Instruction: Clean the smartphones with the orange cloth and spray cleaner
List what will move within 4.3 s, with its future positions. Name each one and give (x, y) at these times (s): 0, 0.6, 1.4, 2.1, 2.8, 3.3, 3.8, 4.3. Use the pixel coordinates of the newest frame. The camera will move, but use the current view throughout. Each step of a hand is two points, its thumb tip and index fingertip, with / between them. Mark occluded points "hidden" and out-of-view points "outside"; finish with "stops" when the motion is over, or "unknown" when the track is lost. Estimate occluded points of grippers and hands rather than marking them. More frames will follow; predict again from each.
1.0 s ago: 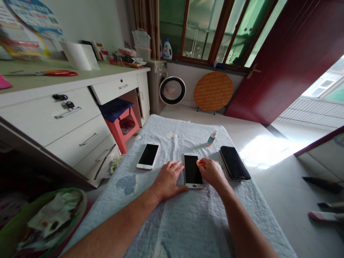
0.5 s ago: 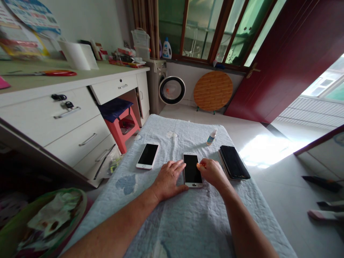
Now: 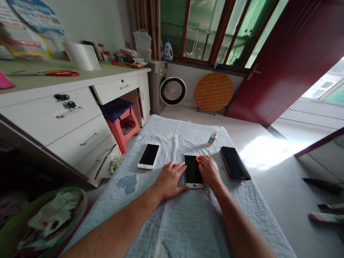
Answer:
small orange cloth: (198, 159) (201, 170) (201, 171) (200, 159) (196, 150) (189, 151) (182, 152) (182, 153)
right hand: (202, 164)/(197, 160) (202, 170)/(201, 172) (203, 169)/(202, 174) (203, 158)/(200, 159) (199, 149)/(196, 150) (191, 150)/(189, 151) (186, 151)/(181, 152) (185, 152)/(181, 153)

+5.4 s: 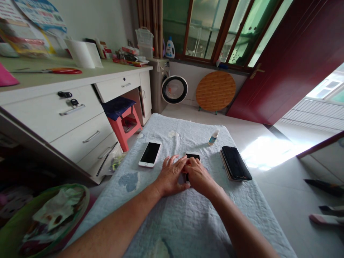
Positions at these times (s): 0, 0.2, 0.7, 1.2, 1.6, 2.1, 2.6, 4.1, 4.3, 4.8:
small orange cloth: hidden hidden (187, 171) (189, 186) (200, 189) (193, 184) (198, 188) (195, 183) (193, 184) (201, 181)
left hand: (188, 187)/(189, 159) (190, 186)/(190, 164) (190, 187)/(191, 168) (186, 185)/(192, 168) (186, 180)/(190, 167) (192, 185)/(192, 169) (187, 184)/(191, 170) (190, 186)/(191, 170) (191, 186)/(191, 170) unknown
right hand: (186, 174)/(182, 173) (187, 178)/(184, 177) (189, 182)/(185, 183) (195, 187)/(191, 192) (204, 192)/(204, 197) (197, 186)/(196, 189) (201, 192)/(198, 193) (197, 185)/(195, 188) (195, 184)/(193, 187) (204, 182)/(202, 184)

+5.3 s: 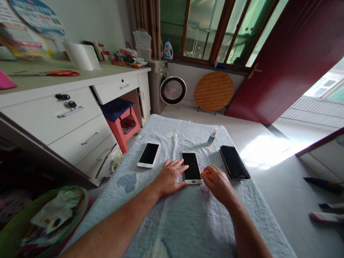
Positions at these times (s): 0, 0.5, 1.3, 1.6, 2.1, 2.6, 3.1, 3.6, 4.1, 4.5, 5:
rose-gold smartphone with white front: (191, 168) (190, 167) (189, 166) (187, 163) (182, 158) (190, 166) stops
small orange cloth: (205, 173) (204, 169) (201, 172) (197, 173) (195, 173) (207, 166) (206, 169) (202, 168) (200, 165) (195, 167) (191, 182)
left hand: (187, 186)/(189, 167) (185, 177)/(182, 170) (183, 170)/(182, 160) (189, 175)/(187, 161) (174, 163)/(175, 161) (182, 178)/(185, 180) (193, 189)/(191, 186) (192, 188)/(188, 172) (189, 188)/(192, 178) (188, 184)/(192, 178) (191, 184)/(189, 171)
right hand: (204, 175)/(205, 178) (203, 168)/(203, 171) (200, 170)/(200, 173) (196, 172)/(195, 175) (193, 174)/(191, 174) (205, 165)/(205, 167) (204, 167)/(202, 170) (202, 166)/(201, 167) (199, 164)/(198, 162) (195, 169)/(192, 170) (193, 185)/(188, 188)

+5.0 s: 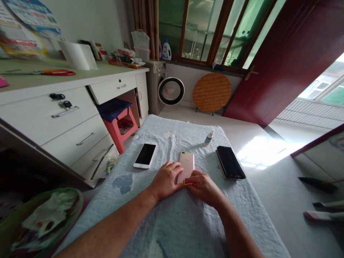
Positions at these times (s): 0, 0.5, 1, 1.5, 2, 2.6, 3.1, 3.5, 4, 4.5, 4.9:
small orange cloth: (188, 183) (193, 164) (194, 165) (193, 166) (193, 162) (188, 185) (190, 167) (184, 170) (188, 154) (183, 153) (190, 155)
right hand: (189, 185)/(184, 189) (194, 165)/(191, 168) (195, 167)/(191, 169) (195, 168)/(192, 169) (195, 166)/(190, 163) (190, 184)/(186, 189) (193, 174)/(185, 172) (187, 174)/(179, 169) (190, 158)/(184, 155) (186, 159)/(181, 155) (193, 159)/(187, 156)

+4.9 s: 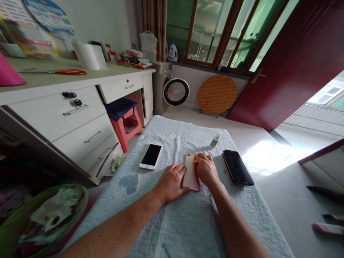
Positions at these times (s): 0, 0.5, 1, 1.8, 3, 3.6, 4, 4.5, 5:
small orange cloth: (196, 158) (186, 157) (185, 181) (185, 168) (197, 161) (186, 164) (188, 167) (194, 165) (187, 161)
left hand: (193, 191)/(190, 171) (192, 190)/(187, 164) (189, 190)/(184, 157) (192, 191)/(186, 158) (192, 191)/(187, 166) (191, 191)/(188, 164) (193, 191)/(189, 164) (192, 191)/(188, 166) (191, 191)/(186, 158)
right hand: (198, 162)/(193, 159) (188, 162)/(182, 160) (190, 180)/(184, 189) (188, 168)/(180, 168) (200, 164)/(195, 164) (190, 169)/(185, 173) (192, 168)/(186, 171) (194, 164)/(194, 166) (188, 166)/(183, 165)

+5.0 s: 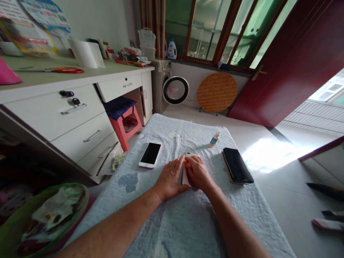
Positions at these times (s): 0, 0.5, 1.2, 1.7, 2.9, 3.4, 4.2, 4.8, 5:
small orange cloth: (187, 159) (187, 158) (187, 156) hidden (192, 181) (184, 181) (191, 184) (195, 184) (196, 182)
left hand: (191, 189)/(186, 156) (187, 185)/(186, 156) (191, 189)/(186, 156) (189, 189)/(187, 158) (190, 191)/(189, 168) (182, 175)/(189, 168) stops
right hand: (188, 164)/(183, 163) (184, 177)/(182, 183) (185, 164)/(183, 166) (185, 174)/(181, 177) (195, 184)/(193, 187) (186, 181)/(186, 184) (195, 184)/(193, 184) (201, 185)/(197, 187) (201, 182)/(199, 185)

